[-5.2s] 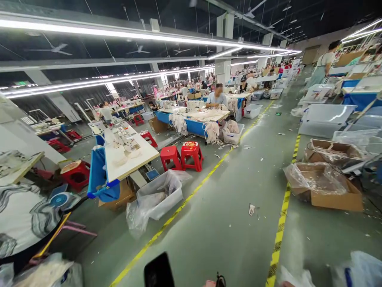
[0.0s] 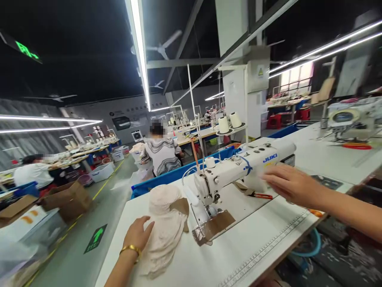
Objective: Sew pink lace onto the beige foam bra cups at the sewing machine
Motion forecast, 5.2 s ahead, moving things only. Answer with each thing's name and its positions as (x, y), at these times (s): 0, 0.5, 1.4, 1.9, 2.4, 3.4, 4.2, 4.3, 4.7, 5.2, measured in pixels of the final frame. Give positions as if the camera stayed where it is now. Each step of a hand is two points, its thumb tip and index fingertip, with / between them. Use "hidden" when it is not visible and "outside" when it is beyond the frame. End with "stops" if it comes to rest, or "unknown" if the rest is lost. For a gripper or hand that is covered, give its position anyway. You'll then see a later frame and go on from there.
pale pink lace bra cup piece: (165, 231) (165, 231) (167, 239) outside (226, 247) (222, 228) (222, 234) (221, 232) (222, 230) (220, 227)
left hand: (154, 220)/(153, 218) (154, 222)/(152, 221) (156, 221)/(153, 221) (212, 264)/(215, 246) (223, 231)/(215, 231) (217, 220)/(218, 218) (212, 218)/(212, 220) (213, 216)/(215, 220) (215, 218)/(219, 219) (215, 219)/(216, 215)
right hand: (258, 176)/(246, 175) (211, 163)/(210, 160) unknown

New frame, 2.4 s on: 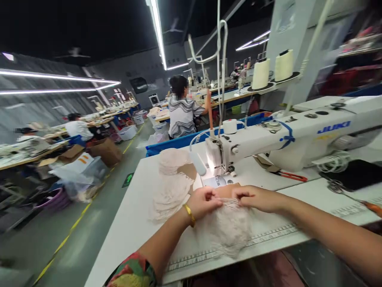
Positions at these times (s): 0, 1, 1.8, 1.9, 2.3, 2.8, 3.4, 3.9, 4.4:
pale pink lace bra cup piece: (229, 226) (228, 205) (226, 208) (225, 205) (227, 204) (225, 200) (225, 199) (222, 189) (220, 180)
left hand: (229, 207)/(219, 204) (223, 193)/(225, 191) (217, 189)/(217, 191) (218, 187)/(220, 191) (221, 190)/(225, 191) (221, 191)/(223, 187) (221, 191)/(224, 186) (220, 204)/(222, 201) (217, 189)/(216, 192)
right hand: (235, 206)/(241, 207) (225, 191)/(226, 192) (226, 187)/(226, 189) (225, 186)/(225, 187) (228, 188)/(226, 193) (229, 184)/(225, 188) (230, 184)/(227, 188) (232, 200)/(233, 199) (229, 174)/(231, 180)

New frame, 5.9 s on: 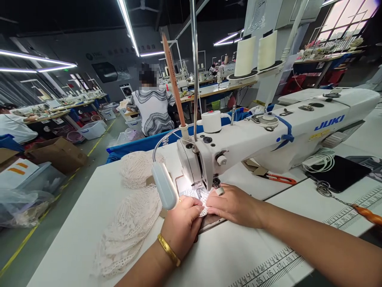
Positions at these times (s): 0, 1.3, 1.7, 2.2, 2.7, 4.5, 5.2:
pale pink lace bra cup piece: (198, 200) (198, 200) (194, 197) (193, 194) (190, 190) (204, 208) (198, 201)
left hand: (199, 210)/(205, 215) (201, 217)/(209, 221) (196, 210)/(204, 210) (196, 209)/(204, 208) (194, 203)/(200, 203) (204, 220)/(210, 221) (198, 216)/(208, 222)
right hand: (208, 209)/(213, 211) (210, 222)/(212, 220) (210, 212)/(213, 213) (210, 207)/(214, 210) (209, 200)/(204, 197) (218, 210)/(214, 218) (217, 212)/(216, 220)

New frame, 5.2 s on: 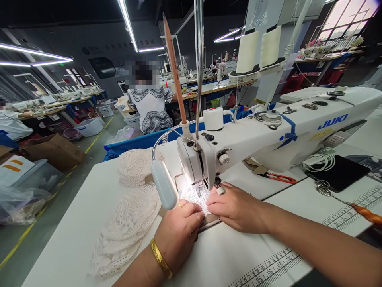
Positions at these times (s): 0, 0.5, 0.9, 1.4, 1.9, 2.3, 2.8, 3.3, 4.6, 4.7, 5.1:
pale pink lace bra cup piece: (198, 200) (191, 191) (188, 186) (184, 209) (189, 237) (195, 227) (195, 222) (198, 223) (199, 216) (199, 215) (199, 210)
left hand: (198, 215)/(208, 221) (195, 205)/(202, 206) (194, 201)/(198, 195) (179, 195)/(184, 195) unknown
right hand: (217, 211)/(216, 219) (219, 203)/(209, 205) (217, 194)/(206, 196) (206, 214)/(194, 216) (206, 225)/(203, 234) (210, 215)/(214, 223) (206, 207)/(203, 205) (207, 205)/(209, 209) (214, 203)/(215, 212) (214, 201)/(213, 209) (213, 200)/(212, 207)

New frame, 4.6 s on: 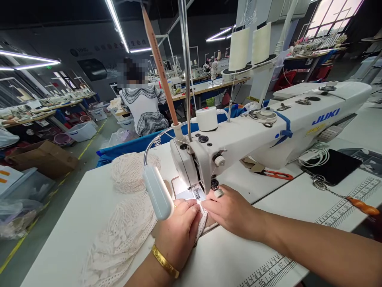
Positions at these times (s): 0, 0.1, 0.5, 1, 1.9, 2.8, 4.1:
pale pink lace bra cup piece: (198, 221) (197, 219) (197, 215) (195, 210) (191, 203) (194, 204) (191, 199)
left hand: (198, 211)/(202, 210) (197, 209)/(202, 207) (197, 208)/(201, 207) (195, 208)/(200, 205) (189, 211)/(201, 209) (201, 222)/(208, 226) (196, 218)/(204, 219)
right hand: (212, 206)/(214, 215) (213, 204)/(212, 212) (212, 203)/(211, 210) (212, 203)/(209, 209) (208, 202)/(209, 211) (212, 211)/(218, 217) (215, 209)/(215, 216)

